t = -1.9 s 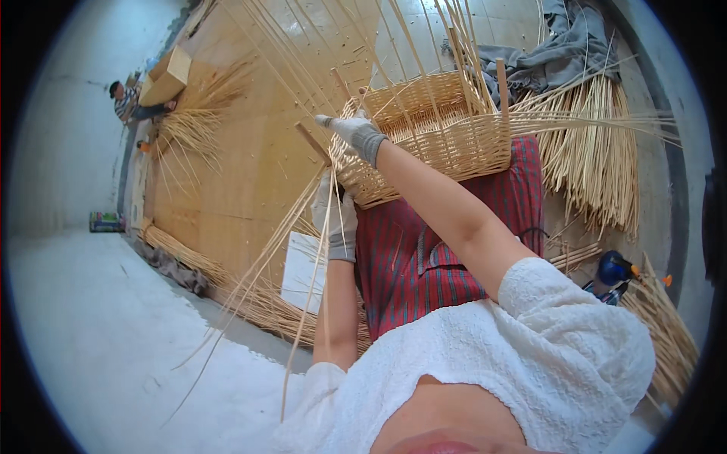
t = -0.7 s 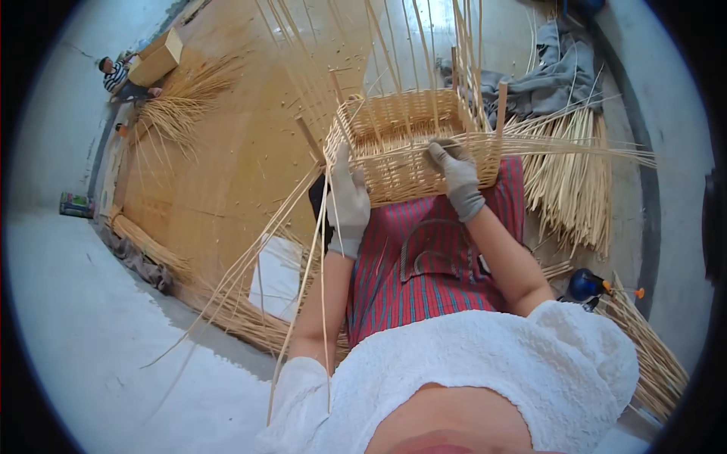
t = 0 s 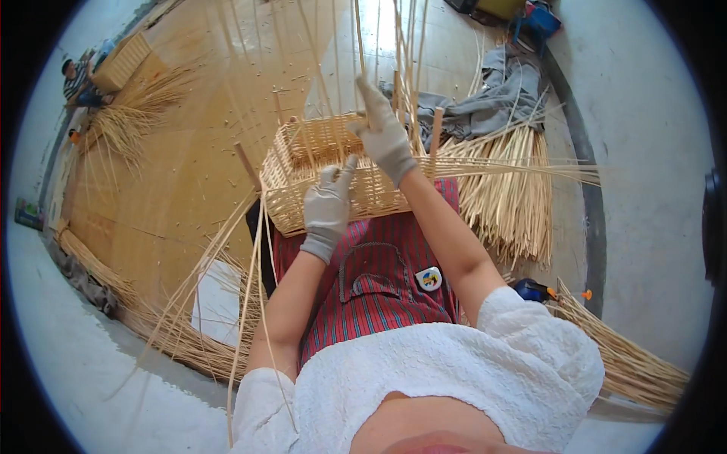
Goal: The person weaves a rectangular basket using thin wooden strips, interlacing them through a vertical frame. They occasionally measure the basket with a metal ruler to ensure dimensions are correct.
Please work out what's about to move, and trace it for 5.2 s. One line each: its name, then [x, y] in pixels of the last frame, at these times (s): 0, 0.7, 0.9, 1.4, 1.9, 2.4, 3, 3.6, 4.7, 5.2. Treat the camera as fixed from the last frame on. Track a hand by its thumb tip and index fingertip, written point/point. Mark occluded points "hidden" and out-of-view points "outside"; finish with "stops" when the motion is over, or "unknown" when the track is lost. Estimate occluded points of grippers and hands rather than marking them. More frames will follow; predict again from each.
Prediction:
left hand: [342, 192]/[353, 161] [423, 170]/[434, 134] [424, 174]/[425, 137] [423, 102]/[421, 86] [256, 207]/[256, 204] [264, 205]/[259, 186] [292, 195]/[275, 177] [295, 183]/[270, 172] [323, 159]/[320, 170] [326, 172]/[308, 153]
right hand: [365, 115]/[370, 92] [483, 137]/[484, 125] [428, 182]/[419, 166] [414, 152]/[426, 150] [417, 153]/[427, 141] [261, 273]/[262, 261] [350, 173]/[365, 140] [317, 196]/[309, 188] [311, 90]/[306, 60] [429, 153]/[426, 142]

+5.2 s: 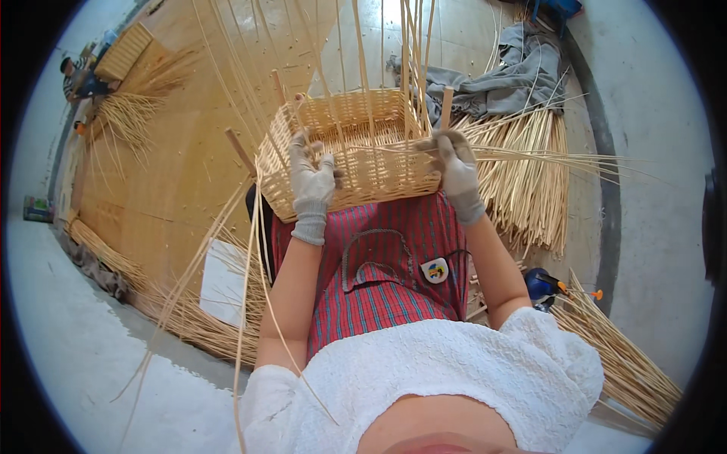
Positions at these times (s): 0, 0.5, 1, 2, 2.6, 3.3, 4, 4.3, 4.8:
left hand: [326, 155]/[307, 135] [389, 182]/[381, 135] [374, 174]/[386, 132] [363, 193]/[360, 170] [259, 202]/[261, 196] [316, 193]/[300, 154] [370, 162]/[377, 130] [405, 168]/[416, 126] [266, 184]/[262, 182]
right hand: [438, 136]/[435, 123] [408, 78]/[406, 61] [440, 146]/[436, 125] [410, 150]/[414, 130] [268, 266]/[255, 257] [342, 107]/[343, 90] [459, 131]/[460, 128] [471, 73]/[507, 50] [407, 172]/[407, 152]

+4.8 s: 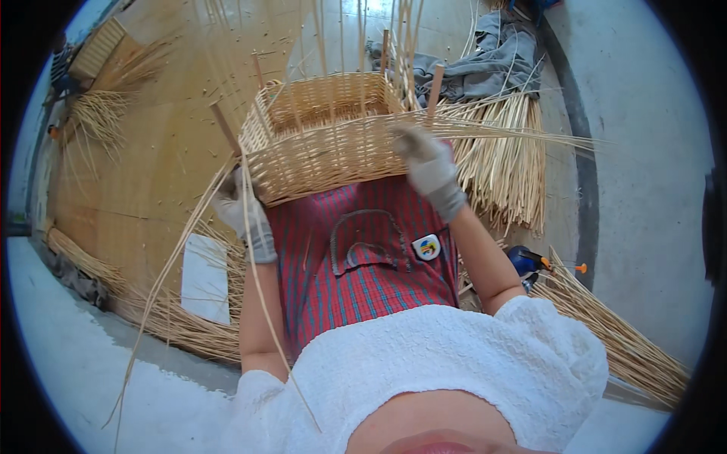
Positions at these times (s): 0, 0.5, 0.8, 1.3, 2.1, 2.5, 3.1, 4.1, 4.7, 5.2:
left hand: [251, 167]/[246, 165] [250, 172]/[243, 149] [268, 151]/[259, 143] [253, 157]/[227, 150] [358, 146]/[352, 104] [373, 148]/[372, 112] [259, 182]/[237, 159] [292, 175]/[279, 136] [343, 161]/[342, 115] [273, 163]/[265, 156]
right hand: [397, 149]/[397, 130] [258, 239]/[252, 225] [305, 115]/[298, 100] [360, 148]/[349, 143] [407, 108]/[411, 88] [475, 137]/[479, 114] [235, 92]/[270, 84] [327, 97]/[319, 92] [373, 73]/[368, 56] [449, 157]/[452, 133]

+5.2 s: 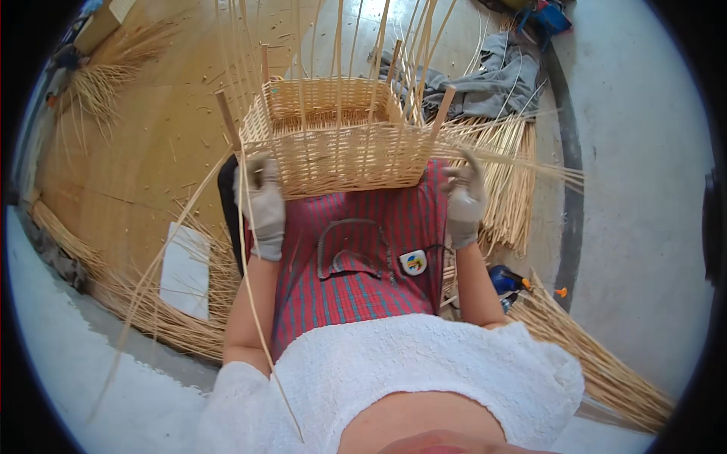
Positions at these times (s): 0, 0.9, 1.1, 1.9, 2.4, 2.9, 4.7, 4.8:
left hand: [273, 160]/[265, 151] [248, 153]/[253, 140] [255, 150]/[257, 137] [331, 160]/[326, 120] [261, 168]/[251, 160] [270, 160]/[219, 136] [302, 175]/[287, 125] [302, 171]/[293, 123]
right hand: [449, 177]/[456, 153] [286, 221]/[267, 211] [323, 152]/[316, 144] [352, 84]/[341, 55] [304, 222]/[293, 198] [253, 307]/[228, 295] [343, 74]/[336, 59] [311, 47]/[297, 16]

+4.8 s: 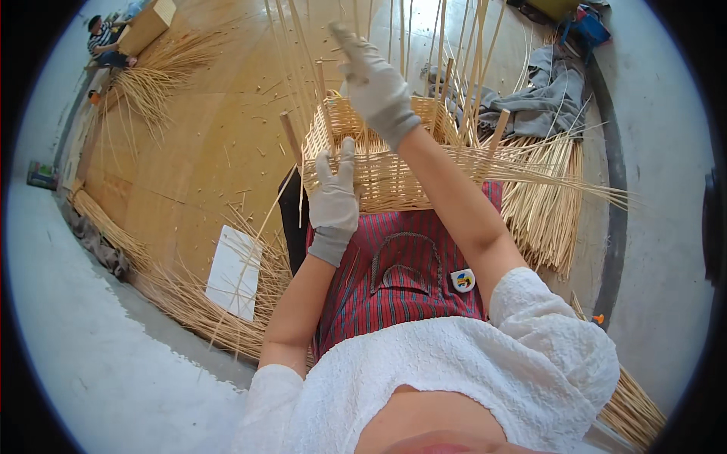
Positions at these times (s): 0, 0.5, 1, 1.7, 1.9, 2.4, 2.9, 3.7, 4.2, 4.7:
rectangular wicker basket: [389, 154] [388, 155] [394, 157] [394, 160] [393, 161] [389, 160] [389, 160] [389, 160] [388, 152] [356, 153]
small tape measure: [462, 279] [462, 279] [462, 279] [462, 279] [462, 279] [451, 229] [551, 114] [534, 119] [534, 163] [521, 235]
left hand: [358, 191]/[348, 145] [315, 188]/[302, 178] [301, 177]/[309, 148] [313, 159]/[303, 153] [308, 164]/[299, 156] [437, 227]/[436, 229] [258, 113]/[262, 119] [268, 120]/[267, 110] [412, 148]/[400, 114] [452, 139]/[456, 82]
right hand: [364, 73]/[347, 42] [293, 233]/[281, 214] [322, 243]/[308, 230] [420, 173]/[418, 145] [457, 242]/[464, 218] [436, 245]/[445, 199] [523, 104]/[537, 102] [514, 112]/[525, 110] [534, 158]/[527, 174] [541, 225]/[528, 222]

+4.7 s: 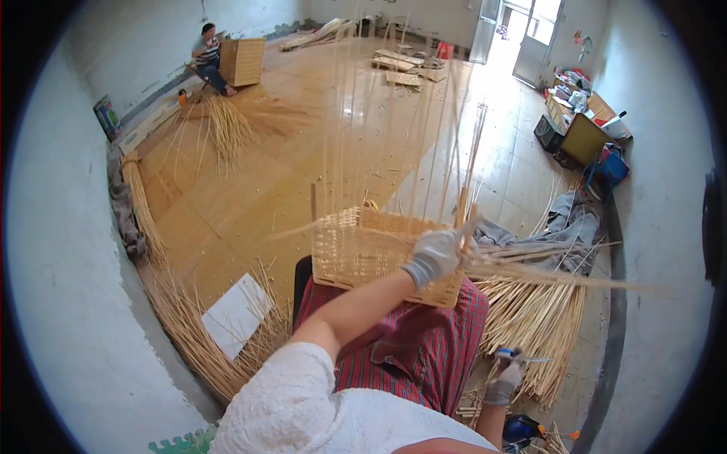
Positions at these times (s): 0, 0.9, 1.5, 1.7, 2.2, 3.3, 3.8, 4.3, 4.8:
rectangular wicker basket: [386, 255] [409, 261] [445, 258] [445, 263] [437, 277] [413, 266] [410, 264] stops
small tape measure: [507, 356] [522, 301] [529, 262] [514, 260] [510, 279] [475, 297] [470, 314] [486, 243] [517, 223]
left hand: [462, 259]/[474, 214] [487, 260]/[481, 203] [415, 174]/[428, 179] [412, 196]/[412, 202] [388, 200]/[388, 212] [345, 201]/[356, 205] [346, 201]/[355, 179] [355, 208]/[353, 175] [353, 198]/[361, 192]
right hand: [526, 349]/[516, 346] [577, 236]/[572, 226] [534, 247]/[530, 241] [529, 242]/[514, 247] [527, 258]/[509, 262] [492, 283]/[475, 283] [468, 304]/[456, 303] [477, 243]/[480, 245] [505, 223]/[504, 217]

